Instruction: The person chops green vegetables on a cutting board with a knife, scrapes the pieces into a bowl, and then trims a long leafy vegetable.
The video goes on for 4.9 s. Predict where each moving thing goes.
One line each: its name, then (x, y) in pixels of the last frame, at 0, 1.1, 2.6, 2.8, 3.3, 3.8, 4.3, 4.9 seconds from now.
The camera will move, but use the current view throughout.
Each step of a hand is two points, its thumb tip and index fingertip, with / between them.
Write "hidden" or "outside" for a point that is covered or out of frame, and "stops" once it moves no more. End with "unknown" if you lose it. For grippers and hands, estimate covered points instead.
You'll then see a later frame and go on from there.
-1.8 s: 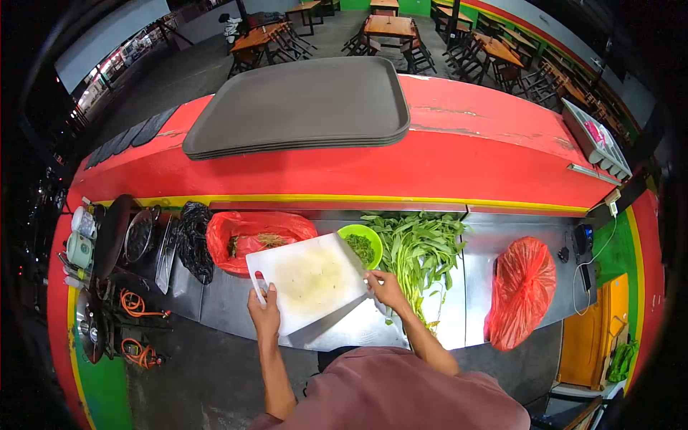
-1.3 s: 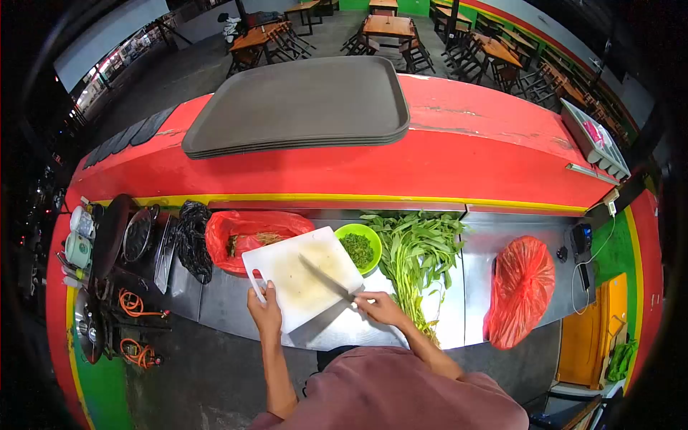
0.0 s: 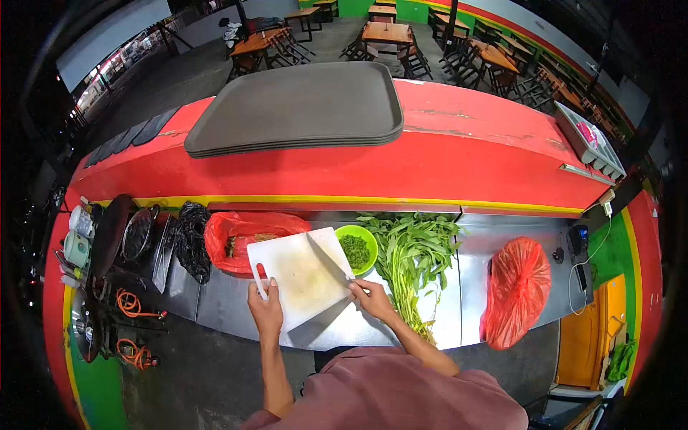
white plastic cutting board: (303, 277) (300, 278) (285, 265) (285, 264) (287, 275) (290, 279) (294, 282) (280, 289)
kitchen knife: (341, 269) (351, 265) (349, 263) (346, 266) (343, 270) (355, 266) (346, 271) (375, 262)
left hand: (272, 277)/(269, 288) (270, 279)/(267, 289) (258, 277)/(257, 288) (256, 277)/(257, 289) (255, 286)/(252, 295) (257, 292)/(253, 299) (261, 292)/(257, 300) (244, 295)/(239, 301)
right hand: (351, 284)/(349, 282) (359, 279)/(359, 286) (361, 283)/(361, 281) (359, 287)/(359, 283) (356, 287)/(358, 284) (364, 283)/(364, 284) (358, 290)/(358, 287) (376, 278)/(374, 285)

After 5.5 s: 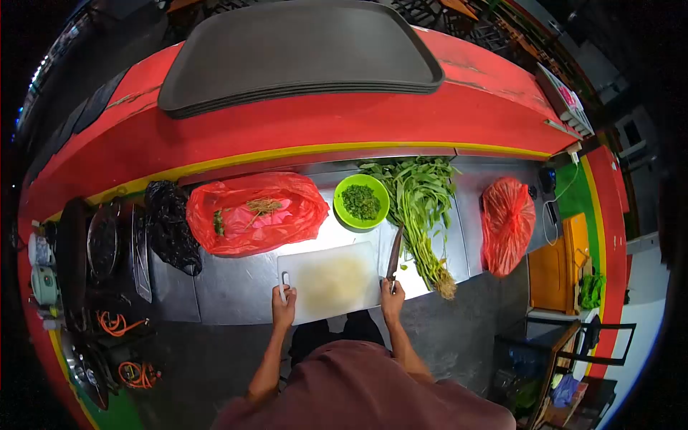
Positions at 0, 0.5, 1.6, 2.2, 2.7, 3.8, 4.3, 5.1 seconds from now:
kitchen knife: (394, 259) (392, 280) (428, 260) (446, 259) (403, 264) (359, 317) stops
long leafy green stalk: hidden hidden hidden (422, 233) (396, 243) (363, 250) stops
left hand: (295, 288)/(288, 286) (310, 317)/(295, 286) (321, 291)/(316, 285) (354, 286)/(351, 284) (369, 305)/(372, 296) (344, 304)/(341, 303) (343, 303)/(340, 301) (341, 299)/(335, 295)
right hand: (385, 277)/(384, 282) (382, 296)/(386, 299) (423, 278)/(428, 280) (428, 272)/(428, 280) (380, 285)/(378, 292) (370, 336)/(363, 329) stops

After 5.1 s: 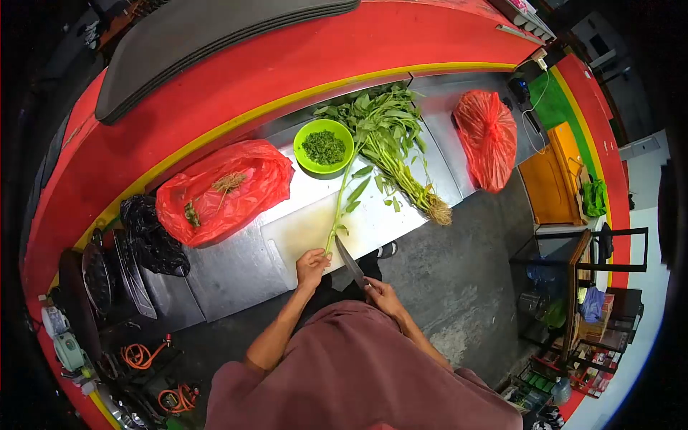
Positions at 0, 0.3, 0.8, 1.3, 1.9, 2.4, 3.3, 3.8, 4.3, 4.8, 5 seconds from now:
long leafy green stalk: (343, 195) (345, 194) (346, 191) (345, 191) (346, 190) (346, 189) (342, 195) (341, 195) (340, 195) (336, 201) (334, 206)
left hand: (330, 253)/(324, 251) (328, 252)/(325, 247) (334, 247)/(330, 243) (335, 250)/(331, 244) (332, 249)/(330, 242) (330, 243)/(328, 240) (328, 256)/(324, 253) (326, 257)/(323, 255) (327, 258)/(324, 256) (321, 262)/(320, 259) (320, 269)/(319, 266)

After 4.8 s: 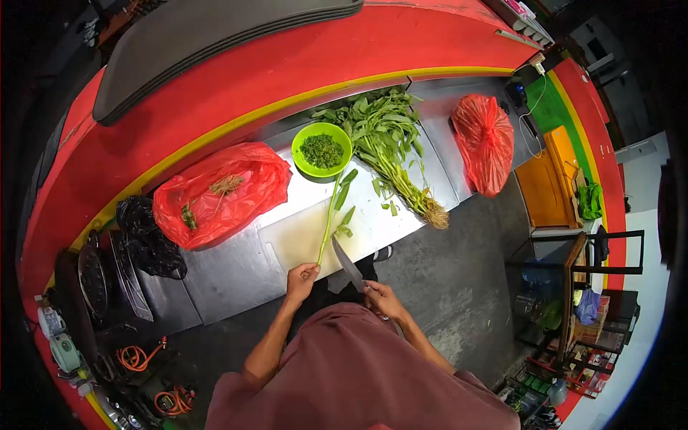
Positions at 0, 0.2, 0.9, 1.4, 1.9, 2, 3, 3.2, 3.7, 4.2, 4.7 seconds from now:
long leafy green stalk: (333, 204) (331, 209) (331, 211) (333, 211) (336, 208) (335, 209) (329, 221) (329, 221) (330, 221) (333, 222) (328, 216)

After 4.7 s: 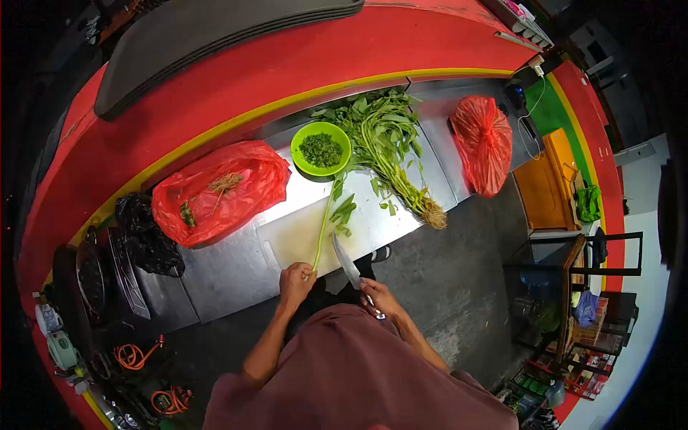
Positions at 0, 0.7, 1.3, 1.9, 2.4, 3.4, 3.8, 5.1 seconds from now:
left hand: (314, 270)/(310, 266) (315, 279)/(310, 277) (313, 276)/(308, 273) (319, 248)/(315, 245) (315, 255)/(311, 251) (304, 257)/(301, 251) (310, 262)/(305, 257) (315, 265)/(310, 262)
right hand: (362, 282)/(354, 281) (356, 283)/(348, 282) (353, 285)/(348, 278) (360, 284)/(353, 283) (358, 276)/(349, 276) (354, 269)/(350, 278) (362, 276)/(353, 280) (355, 282)/(349, 288)

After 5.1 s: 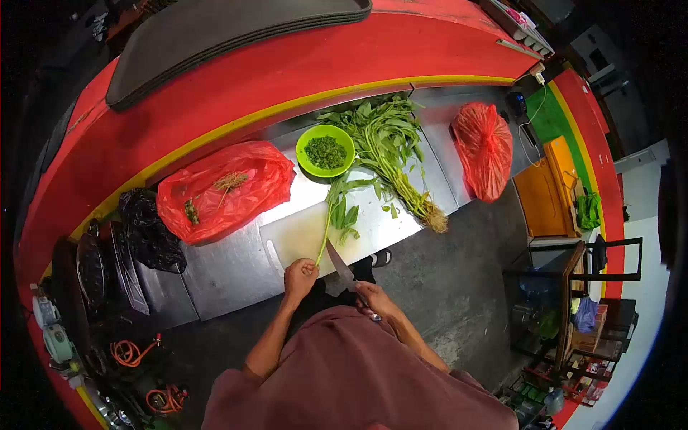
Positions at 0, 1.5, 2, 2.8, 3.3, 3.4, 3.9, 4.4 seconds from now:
kitchen knife: (342, 268) (344, 256) (349, 258) (343, 245) (350, 244) (351, 248) (343, 264) (341, 266)
left hand: (317, 265)/(313, 262) (317, 244)/(315, 239) (312, 263)/(308, 259) (312, 266)/(308, 263) (312, 265)/(308, 262) (312, 264)/(309, 261) (315, 266)/(311, 263) (318, 264)/(313, 262)
right hand: (357, 282)/(351, 288) (356, 270)/(353, 278) (361, 272)/(359, 281) (355, 260)/(351, 267) (358, 262)/(355, 267) (360, 267)/(355, 270) (357, 280)/(351, 283) (354, 281)/(348, 287)

